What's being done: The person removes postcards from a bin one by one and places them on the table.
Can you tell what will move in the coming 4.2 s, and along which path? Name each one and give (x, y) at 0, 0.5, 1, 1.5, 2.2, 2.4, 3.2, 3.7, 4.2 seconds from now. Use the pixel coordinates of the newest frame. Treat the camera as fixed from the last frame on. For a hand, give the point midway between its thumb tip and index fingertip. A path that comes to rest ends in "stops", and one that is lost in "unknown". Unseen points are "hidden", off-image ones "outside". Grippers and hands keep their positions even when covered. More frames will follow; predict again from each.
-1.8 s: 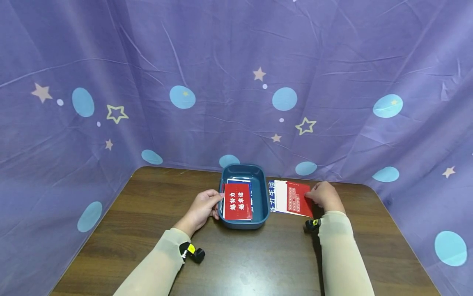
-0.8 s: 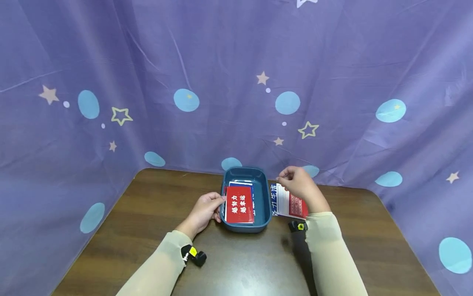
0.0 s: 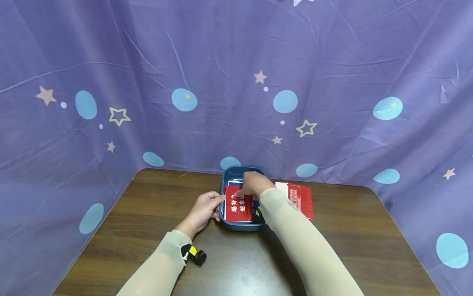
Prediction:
red postcard with large white Chinese characters: (239, 204) (241, 204) (248, 187) (274, 181) (306, 183) (312, 190) (301, 201) (297, 200) (291, 198)
right hand: (234, 191) (238, 193) (248, 177) (276, 173) (308, 178) (314, 184) (306, 199) (295, 197) (290, 194)

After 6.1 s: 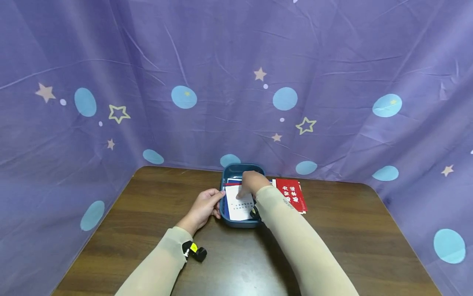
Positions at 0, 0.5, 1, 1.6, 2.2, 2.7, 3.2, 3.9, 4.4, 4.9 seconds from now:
white postcard with small blue text: (240, 203) (248, 187) (270, 178) (299, 184) (298, 190) (295, 195) (292, 192) stops
right hand: (236, 192) (242, 176) (269, 173) (298, 180) (297, 187) (296, 193) (288, 180) (242, 180) (235, 186) (235, 189)

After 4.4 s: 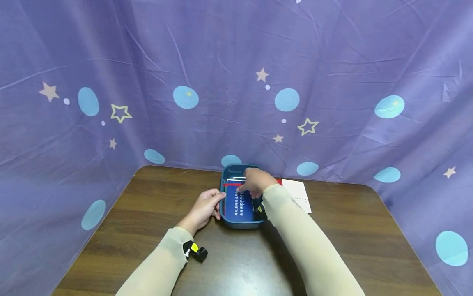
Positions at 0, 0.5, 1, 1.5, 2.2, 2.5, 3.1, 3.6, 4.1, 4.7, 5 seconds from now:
blue postcard with white Chinese text: (239, 203) (241, 204) (246, 195) (273, 179) (304, 182) (307, 188) (304, 189) (303, 190) (306, 185) stops
right hand: (236, 186) (236, 189) (241, 180) (273, 171) (302, 179) (303, 184) (300, 189) (300, 193) (290, 181) (258, 179) (243, 180)

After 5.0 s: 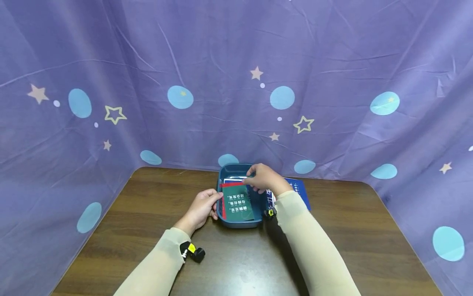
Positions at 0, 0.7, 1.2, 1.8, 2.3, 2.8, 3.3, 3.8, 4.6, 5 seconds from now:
green postcard with white Chinese text: (238, 202) (238, 203) (238, 202) (263, 183) (297, 182) (302, 190) (299, 194) (300, 195) (298, 194) (296, 193)
right hand: (239, 179) (232, 189) (237, 184) (263, 170) (300, 173) (304, 182) (301, 188) (300, 185) (257, 174) (236, 179)

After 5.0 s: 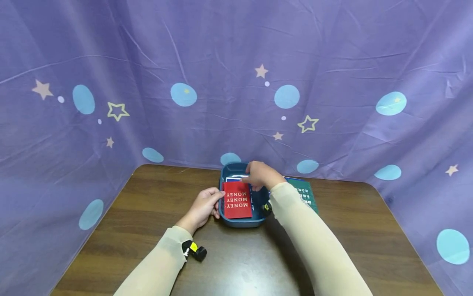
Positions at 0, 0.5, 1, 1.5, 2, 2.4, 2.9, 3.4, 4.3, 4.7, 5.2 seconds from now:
red MONEY postcard: (237, 200) (237, 200) (240, 194) (257, 176) (285, 174) (305, 176) (314, 189) (309, 195) stops
right hand: (239, 178) (234, 187) (238, 180) (255, 168) (279, 168) (301, 170) (310, 184) (307, 192) (301, 185) (281, 177) (249, 179)

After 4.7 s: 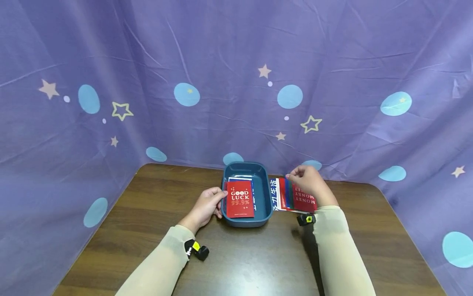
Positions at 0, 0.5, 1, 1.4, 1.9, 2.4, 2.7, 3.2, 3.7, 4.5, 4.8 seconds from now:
red GOOD LUCK postcard: (240, 199) (240, 199) (240, 199) (241, 201) (244, 195) (255, 184) (277, 179) (296, 182) (320, 192) (310, 195) (308, 195)
right hand: (284, 178) (251, 180) (239, 183) (238, 187) (244, 180) (252, 169) (275, 166) (295, 172) (319, 182) (312, 192) (312, 192)

